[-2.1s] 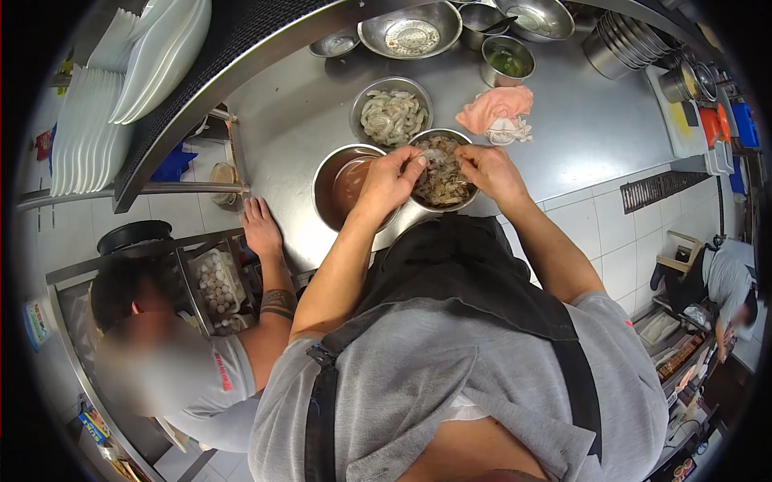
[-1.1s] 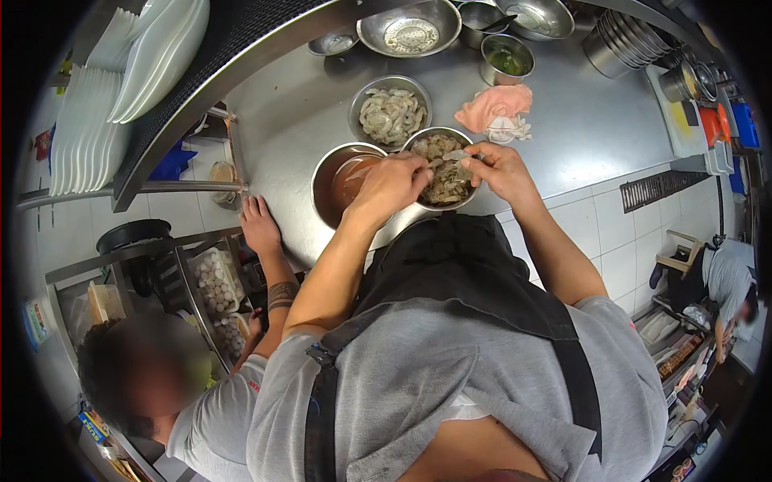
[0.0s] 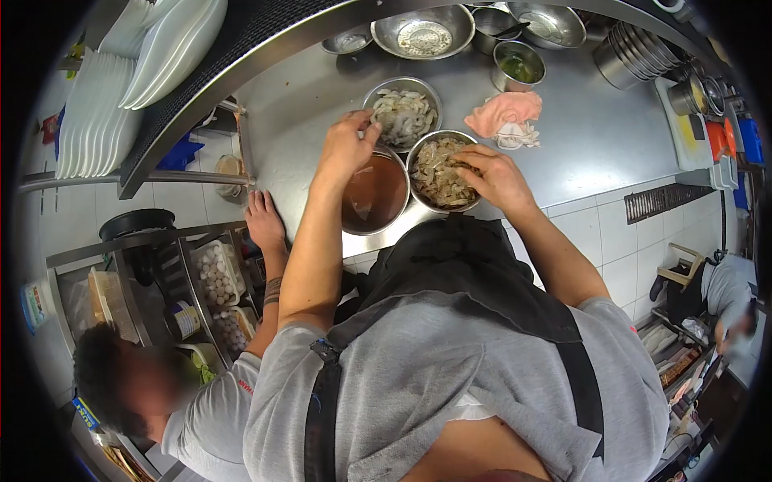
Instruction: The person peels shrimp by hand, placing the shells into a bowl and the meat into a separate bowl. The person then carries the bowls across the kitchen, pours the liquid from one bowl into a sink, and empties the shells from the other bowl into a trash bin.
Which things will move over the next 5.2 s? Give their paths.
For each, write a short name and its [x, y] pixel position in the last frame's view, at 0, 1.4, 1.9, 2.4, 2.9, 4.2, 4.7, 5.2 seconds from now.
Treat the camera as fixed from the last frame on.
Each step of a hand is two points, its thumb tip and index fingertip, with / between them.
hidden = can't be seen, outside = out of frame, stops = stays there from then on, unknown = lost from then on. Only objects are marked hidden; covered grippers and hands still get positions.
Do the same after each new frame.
raw gray shrimp: hidden [389, 196] [367, 168] [438, 162] [445, 164] [448, 159] [459, 162] [426, 153]
left hand: [375, 119]/[371, 110] [381, 197]/[393, 184] [368, 167]/[369, 154] [432, 168]/[436, 141] [437, 165]/[436, 158] [427, 153]/[424, 152] [452, 168]/[446, 163] [419, 154]/[418, 152]
right hand: [462, 169]/[456, 153] [460, 169]/[457, 159] [434, 177]/[429, 165] [442, 167]/[440, 154] [453, 168]/[451, 155] [463, 166]/[465, 160] [458, 167]/[457, 155] [461, 164]/[456, 155]

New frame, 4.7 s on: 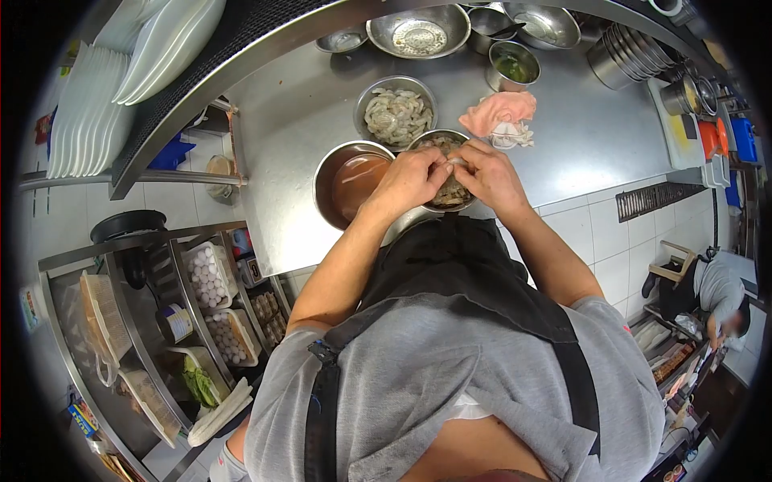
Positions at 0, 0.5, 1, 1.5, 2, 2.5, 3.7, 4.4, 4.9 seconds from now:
raw gray shrimp: [456, 161] [423, 151] hidden hidden hidden hidden hidden hidden hidden
left hand: [449, 167]/[443, 162] [416, 153]/[415, 151] [360, 171]/[360, 169] [385, 203]/[383, 198] [387, 212]/[395, 204] [386, 217]/[390, 205] [444, 152]/[444, 152] [450, 162]/[446, 156] [448, 160]/[444, 156]

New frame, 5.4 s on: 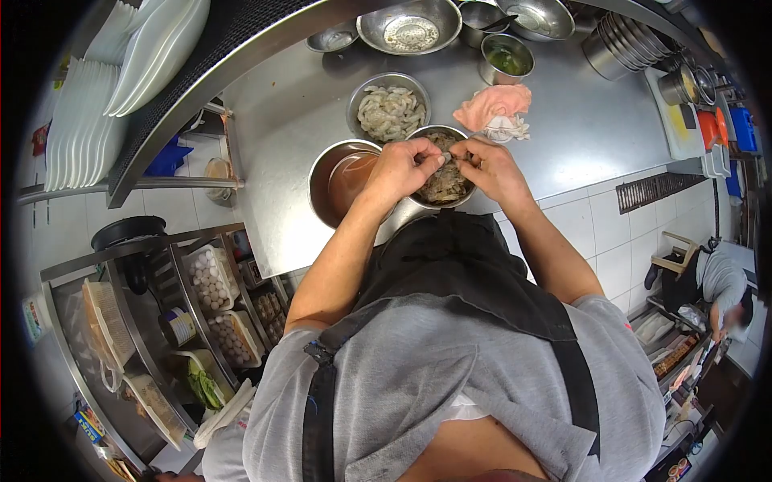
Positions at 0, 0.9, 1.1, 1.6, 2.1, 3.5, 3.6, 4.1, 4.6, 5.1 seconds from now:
raw gray shrimp: hidden hidden hidden hidden hidden hidden hidden [371, 199] [380, 180] [388, 172]
left hand: [440, 156]/[435, 153] [439, 152]/[440, 144] [446, 159]/[442, 153] [428, 148]/[430, 155] [376, 137]/[383, 132] [367, 211]/[371, 203] [362, 215]/[368, 206] [368, 193]/[375, 188] [377, 170]/[381, 166] [383, 159]/[386, 155]
right hand: [457, 159]/[456, 148] [457, 161]/[458, 152] [455, 163]/[456, 153] [455, 165]/[451, 149] [458, 163]/[454, 149] [462, 167]/[456, 154] [464, 168]/[458, 155] [458, 169]/[452, 156] [406, 185]/[405, 176] [396, 174]/[400, 165]

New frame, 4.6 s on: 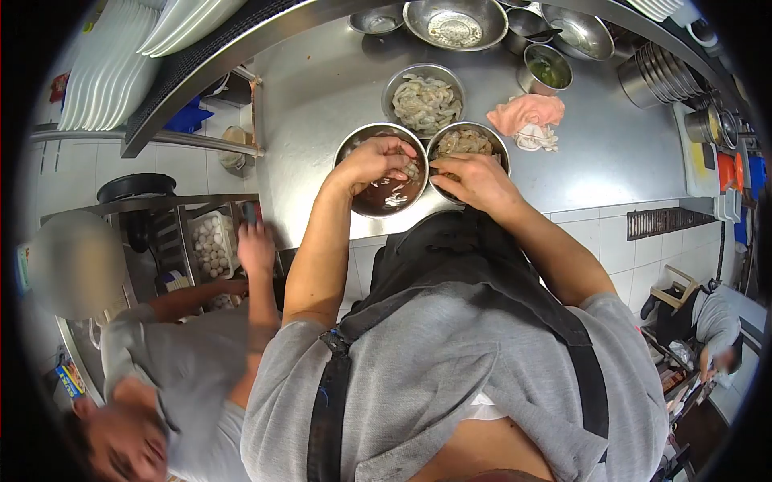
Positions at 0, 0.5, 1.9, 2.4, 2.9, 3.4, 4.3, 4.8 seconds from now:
raw gray shrimp: [410, 167] [421, 161] [487, 159] [487, 158] hidden hidden hidden hidden
left hand: [409, 157]/[413, 154] [418, 146]/[420, 143] [402, 189]/[412, 184] [397, 166]/[399, 160] [492, 164]/[486, 155] [480, 147]/[476, 146] [487, 157]/[486, 159] [473, 150]/[475, 149]
right hand: [438, 176]/[438, 166] [430, 163]/[434, 155] [495, 163]/[495, 157] [494, 159]/[491, 154] [504, 147]/[497, 152] [486, 146]/[487, 138] [493, 153]/[491, 148] [499, 156]/[496, 153]

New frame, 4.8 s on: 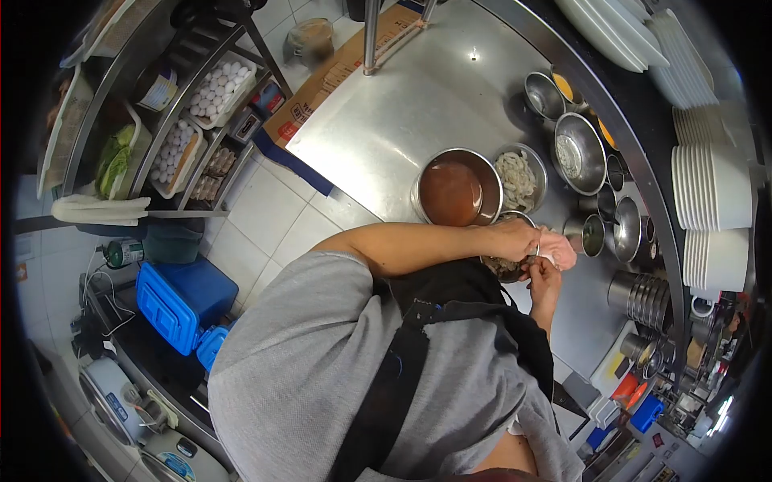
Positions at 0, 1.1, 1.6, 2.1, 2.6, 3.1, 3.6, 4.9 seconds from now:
raw gray shrimp: hidden hidden [537, 254] [534, 252] [530, 229] [530, 169] hidden hidden
raw gray shrimp: hidden hidden hidden hidden hidden hidden [529, 233] [529, 251]
left hand: [527, 245]/[528, 245] [525, 233]/[526, 229] [536, 231]/[534, 231] [535, 249]/[540, 242] [532, 222]/[526, 218] [528, 169]/[536, 162] [526, 227]/[534, 223] [520, 251]/[514, 249]
right hand: [530, 260]/[528, 257] [536, 242]/[537, 242] [540, 260]/[537, 259] [531, 255]/[531, 251] [541, 245]/[542, 238] [533, 242]/[536, 239] [528, 239]/[529, 239] [540, 259]/[546, 250]

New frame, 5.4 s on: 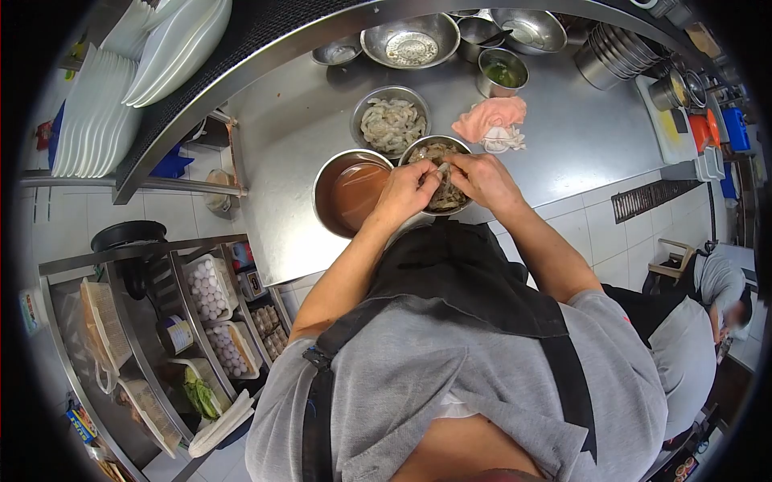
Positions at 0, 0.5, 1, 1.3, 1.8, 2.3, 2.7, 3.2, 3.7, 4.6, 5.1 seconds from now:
raw gray shrimp: [443, 170] [443, 169] [442, 166] [440, 165] [448, 159] [449, 170] [448, 170] [445, 173] [455, 167] [435, 152] [383, 126]
left hand: [438, 174]/[434, 175] [434, 171]/[432, 171] [431, 168]/[429, 169] [424, 159]/[420, 159] [436, 162]/[440, 148] [444, 169]/[448, 160] [435, 163]/[437, 155] [438, 169]/[439, 162] [430, 177]/[420, 176] [425, 153]/[423, 152] [378, 123]/[376, 119]
right hand: [454, 168]/[448, 156] [459, 162]/[452, 156] [449, 171]/[446, 158] [451, 171]/[452, 166] [457, 161]/[456, 162] [450, 170]/[449, 170] [454, 173]/[454, 171] [451, 175]/[450, 172] [459, 163]/[460, 159] [438, 160]/[436, 149] [448, 176]/[448, 164]

